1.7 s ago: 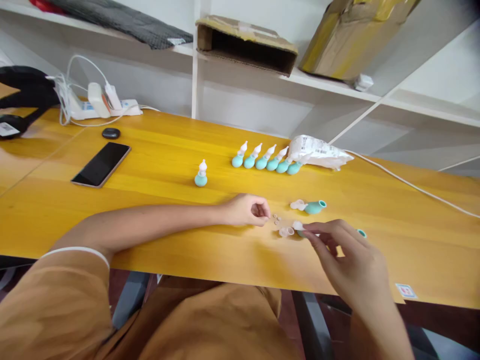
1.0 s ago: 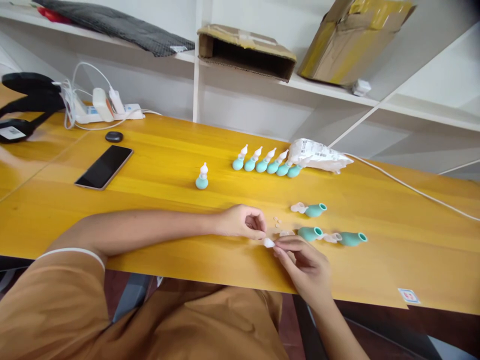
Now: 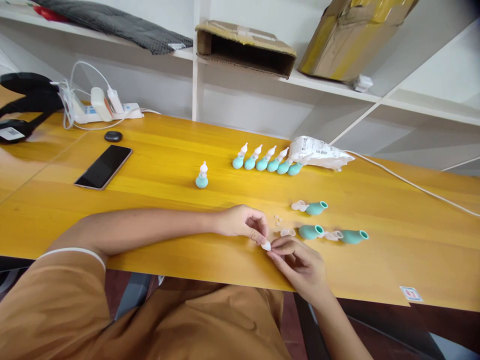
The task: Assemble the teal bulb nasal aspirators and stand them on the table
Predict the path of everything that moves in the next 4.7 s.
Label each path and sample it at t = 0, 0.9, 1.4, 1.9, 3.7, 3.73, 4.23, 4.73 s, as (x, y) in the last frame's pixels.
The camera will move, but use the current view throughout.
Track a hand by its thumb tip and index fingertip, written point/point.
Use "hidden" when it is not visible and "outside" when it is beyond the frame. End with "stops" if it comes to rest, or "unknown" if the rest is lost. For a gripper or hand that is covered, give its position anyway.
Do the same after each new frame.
white nozzle tip: (266, 246) (268, 251) (268, 252) (267, 254) (334, 250) (332, 251) (312, 250) (302, 246)
clear connector with flip cap: (287, 233) (287, 233) (287, 233) (287, 233) (287, 233) (287, 233) (297, 237) (291, 233)
left hand: (271, 253)/(264, 236) (270, 261)/(264, 246) (270, 263)/(263, 247) (272, 267)/(265, 250) (278, 227)/(275, 223) (279, 226)/(274, 224) (275, 226)/(275, 226) (276, 232)/(277, 232)
right hand: (271, 252)/(274, 257) (273, 254)/(276, 258) (273, 255)/(274, 258) (269, 256)/(267, 253) (320, 248)/(311, 236) (316, 247)/(310, 236) (295, 241)/(295, 237) (284, 238)/(285, 231)

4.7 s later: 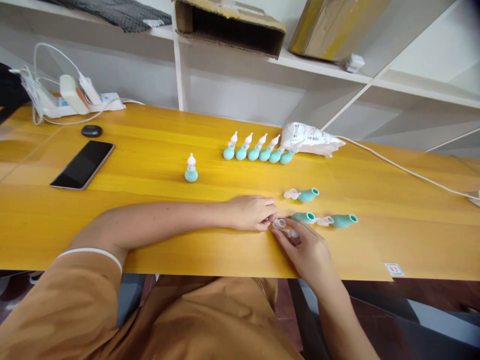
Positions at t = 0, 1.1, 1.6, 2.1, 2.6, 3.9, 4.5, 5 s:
left hand: (268, 222)/(269, 221) (279, 222)/(278, 220) (279, 225)/(276, 221) (282, 226)/(277, 220) (281, 234)/(274, 221) (286, 235)/(269, 222) (278, 233)/(288, 231) (277, 231)/(278, 234)

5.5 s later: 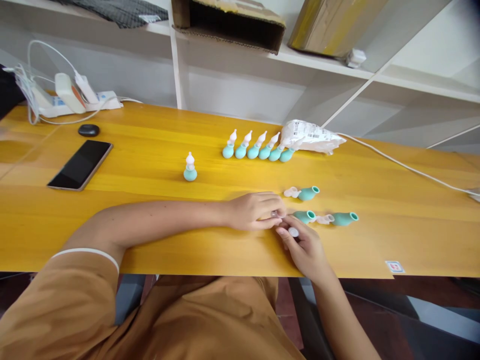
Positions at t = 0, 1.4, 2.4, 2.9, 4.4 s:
white nozzle tip: (293, 232) (291, 222) (285, 227) hidden (282, 231)
clear connector with flip cap: (277, 215) (276, 217) (278, 223) (279, 226) (277, 228)
left hand: (281, 223)/(281, 223) (282, 227)/(284, 219) (279, 231)/(284, 226) (278, 233)/(283, 230) (279, 237)/(278, 232)
right hand: (278, 226)/(274, 223) (290, 224)/(283, 227) (282, 226)/(283, 241) (281, 227)/(281, 241) (282, 232)/(279, 247)

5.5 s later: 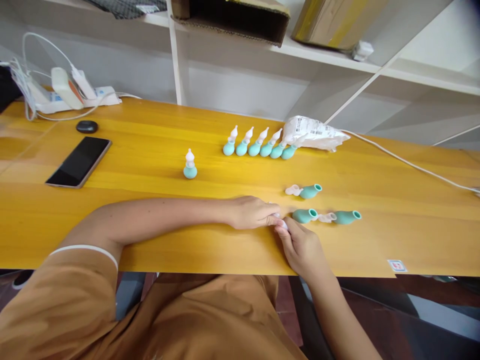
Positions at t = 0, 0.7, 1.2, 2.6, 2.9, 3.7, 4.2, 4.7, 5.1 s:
white nozzle tip: (283, 226) (283, 224) (282, 226) (316, 226) (295, 220) (293, 220) (294, 219) (306, 223) (294, 220)
clear connector with flip cap: (278, 220) (278, 219) (276, 221) (310, 218) (289, 215) (291, 216) (294, 215) (312, 219) (295, 217)
teal bulb: (304, 216) (304, 216) (304, 216) (304, 216) (304, 216) hidden hidden (297, 230) (295, 232)
left hand: (283, 223)/(271, 222) (282, 223)/(271, 217) (280, 226)/(270, 218) (286, 248)/(274, 229) (284, 243)/(273, 233) (280, 240)/(275, 235) stops
right hand: (277, 226)/(277, 232) (279, 226)/(275, 219) (278, 227)/(277, 232) (318, 232)/(304, 228) (297, 224)/(288, 222) (289, 222)/(282, 220) (290, 222)/(283, 218) (307, 225)/(291, 225) (291, 223)/(282, 217)

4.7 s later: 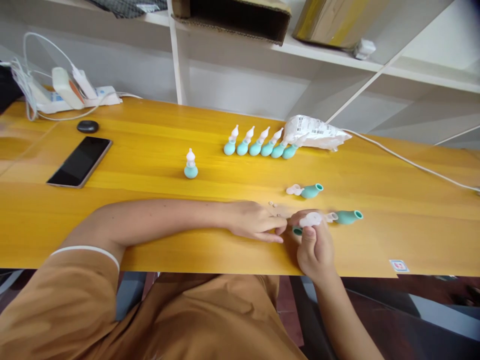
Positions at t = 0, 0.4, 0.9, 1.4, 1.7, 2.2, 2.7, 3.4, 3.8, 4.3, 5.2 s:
white nozzle tip: (307, 223) (295, 220) (322, 228) (315, 232) (325, 236) (302, 227) (293, 226) (301, 223) (299, 221) (295, 225) (292, 227)
clear connector with flip cap: (313, 219) (296, 217) (336, 225) (333, 231) (336, 228) (297, 220) (289, 220) (290, 217) (289, 217) (285, 221) (282, 224)
teal bulb: (298, 230) (296, 232) (293, 235) (285, 235) (284, 221) (279, 206) (271, 205) (271, 208) (270, 209) (268, 212) (266, 217)
left hand: (280, 243)/(276, 236) (280, 243)/(275, 236) (280, 245)/(276, 237) (281, 252)/(276, 236) (283, 228)/(273, 229) (276, 215)/(284, 214) (288, 216)/(284, 210) (287, 222)/(276, 216) (286, 221)/(279, 213) (279, 226)/(276, 216) (276, 232)/(273, 218)
right hand: (308, 225)/(292, 224) (292, 223)/(282, 217) (324, 231)/(305, 232) (322, 238)/(298, 234) (329, 237)/(312, 244) (299, 225)/(291, 239) (287, 224)/(288, 239) (292, 220)/(288, 217) (290, 220)/(284, 216) (287, 225)/(280, 219) (281, 229)/(279, 222)

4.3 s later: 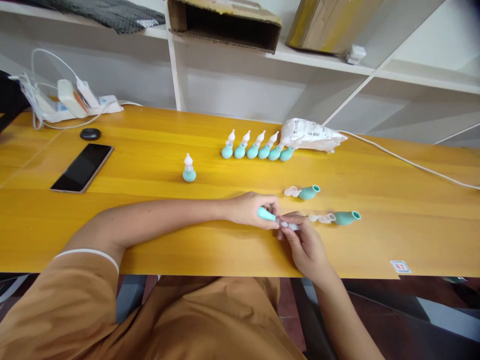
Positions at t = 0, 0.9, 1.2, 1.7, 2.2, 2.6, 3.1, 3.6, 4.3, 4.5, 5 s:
white nozzle tip: (293, 227) (291, 229) (292, 231) (286, 232) (283, 233) (282, 234) (285, 232) (290, 217) (287, 225) (286, 226) (290, 223)
clear connector with flip cap: (283, 223) (280, 226) (281, 227) (277, 228) (275, 230) (274, 231) (277, 229) (280, 215) (278, 222) (278, 224) (281, 222)
teal bulb: (265, 214) (265, 219) (265, 222) (265, 224) (267, 228) (268, 231) (269, 229) (267, 213) (267, 219) (267, 223) (270, 220)
left hand: (277, 229)/(275, 218) (274, 234)/(272, 220) (273, 234)/(274, 222) (270, 231)/(270, 223) (272, 231)/(268, 224) (273, 232)/(282, 225) (275, 230)/(277, 225) (278, 221)/(273, 210) (274, 229)/(277, 215) (273, 230)/(278, 220) (279, 229)/(278, 214)
right hand: (285, 227)/(278, 221) (280, 231)/(278, 224) (279, 231)/(278, 226) (275, 231)/(274, 237) (272, 230)/(271, 235) (272, 232)/(271, 233) (273, 230)/(274, 211) (280, 221)/(284, 206) (274, 226)/(275, 210) (274, 226)/(277, 207) (280, 226)/(278, 211)

